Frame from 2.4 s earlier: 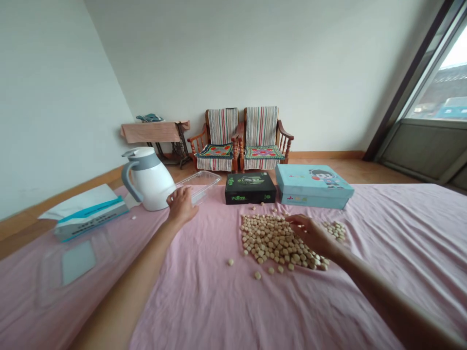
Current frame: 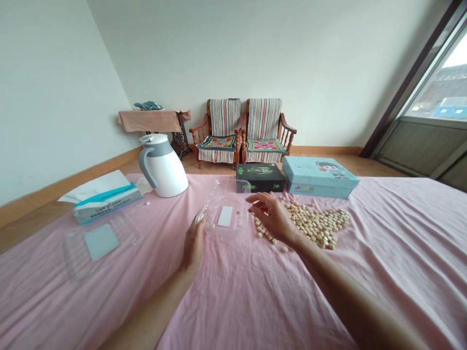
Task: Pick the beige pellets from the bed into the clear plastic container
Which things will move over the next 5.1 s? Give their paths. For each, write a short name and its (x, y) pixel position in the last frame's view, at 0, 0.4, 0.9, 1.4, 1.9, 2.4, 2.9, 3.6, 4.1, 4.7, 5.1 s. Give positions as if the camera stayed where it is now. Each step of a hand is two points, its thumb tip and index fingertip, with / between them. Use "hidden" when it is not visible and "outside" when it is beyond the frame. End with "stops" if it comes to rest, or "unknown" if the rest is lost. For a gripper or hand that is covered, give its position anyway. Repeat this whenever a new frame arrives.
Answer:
right hand: (255, 207)/(249, 204) (268, 235)/(258, 238) (257, 208)/(251, 202) (271, 223)/(266, 224) (262, 211)/(256, 211) (265, 228)/(260, 231) (268, 225)/(261, 223) (264, 217)/(260, 219) (269, 223)/(264, 221) (278, 216)/(274, 218) (275, 212)/(272, 215)

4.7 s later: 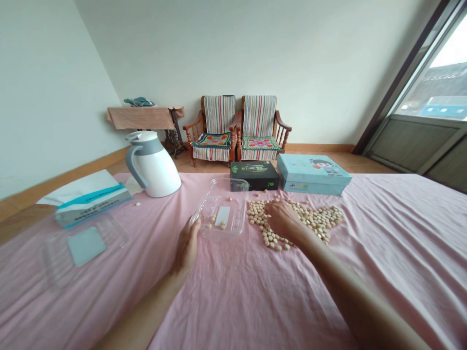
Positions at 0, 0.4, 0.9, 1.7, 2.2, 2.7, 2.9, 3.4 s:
right hand: (272, 215)/(268, 217) (269, 211)/(266, 214) (272, 214)/(263, 217) (262, 203)/(256, 200) (273, 215)/(267, 217) (262, 205)/(256, 206) (262, 225)/(259, 227) (254, 208)/(250, 204)

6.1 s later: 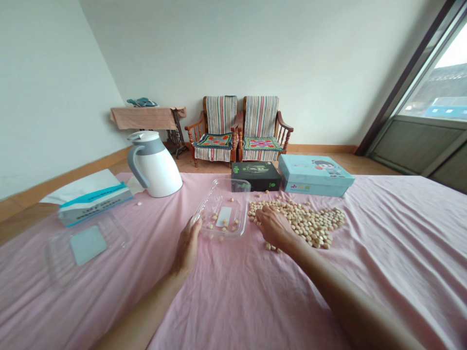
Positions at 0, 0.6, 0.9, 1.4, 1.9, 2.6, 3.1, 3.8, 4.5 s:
left hand: (198, 221)/(202, 210) (198, 221)/(203, 212) (199, 220)/(204, 211) (199, 220)/(203, 210) (199, 220)/(207, 214) (199, 220)/(206, 214) (199, 220)/(206, 214) (200, 221)/(205, 212) (194, 219)/(193, 206)
right hand: (261, 222)/(259, 223) (246, 200)/(243, 199) (261, 204)/(257, 209) (261, 215)/(257, 215) (259, 195)/(255, 198) (257, 194)/(255, 193) (254, 209)/(250, 209) (248, 190)/(243, 188) (271, 239)/(268, 243)

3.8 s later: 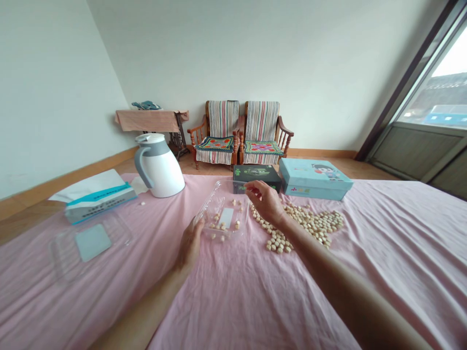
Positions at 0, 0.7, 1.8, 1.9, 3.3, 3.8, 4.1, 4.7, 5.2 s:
left hand: (203, 220)/(208, 212) (198, 218)/(196, 206) (227, 241)/(231, 225) stops
right hand: (250, 191)/(245, 189) (271, 239)/(268, 243) (264, 213)/(258, 213) (255, 204)/(248, 202) (259, 198)/(254, 199) (264, 220)/(258, 220) (260, 202)/(257, 203) (267, 222)/(262, 223) (250, 201)/(248, 201)

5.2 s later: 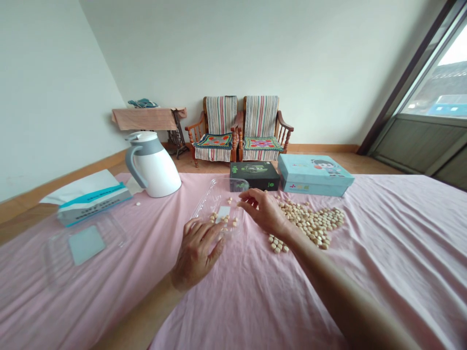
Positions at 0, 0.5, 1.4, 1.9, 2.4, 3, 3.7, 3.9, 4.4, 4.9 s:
right hand: (246, 200)/(244, 201) (265, 222)/(260, 224) (261, 211)/(259, 213) (258, 215)/(253, 213) (256, 202)/(253, 202) (253, 198)/(250, 197) (256, 212)/(253, 214) (258, 210)/(254, 210) (254, 195)/(248, 196) (256, 214)/(250, 217)

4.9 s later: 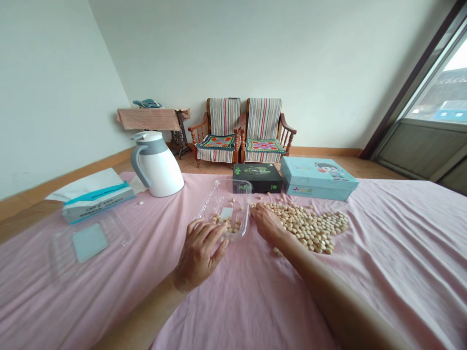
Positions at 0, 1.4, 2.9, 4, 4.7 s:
right hand: (259, 217)/(253, 219) (253, 200)/(250, 198) (272, 223)/(268, 225) (270, 218)/(268, 221) (264, 209)/(259, 213)

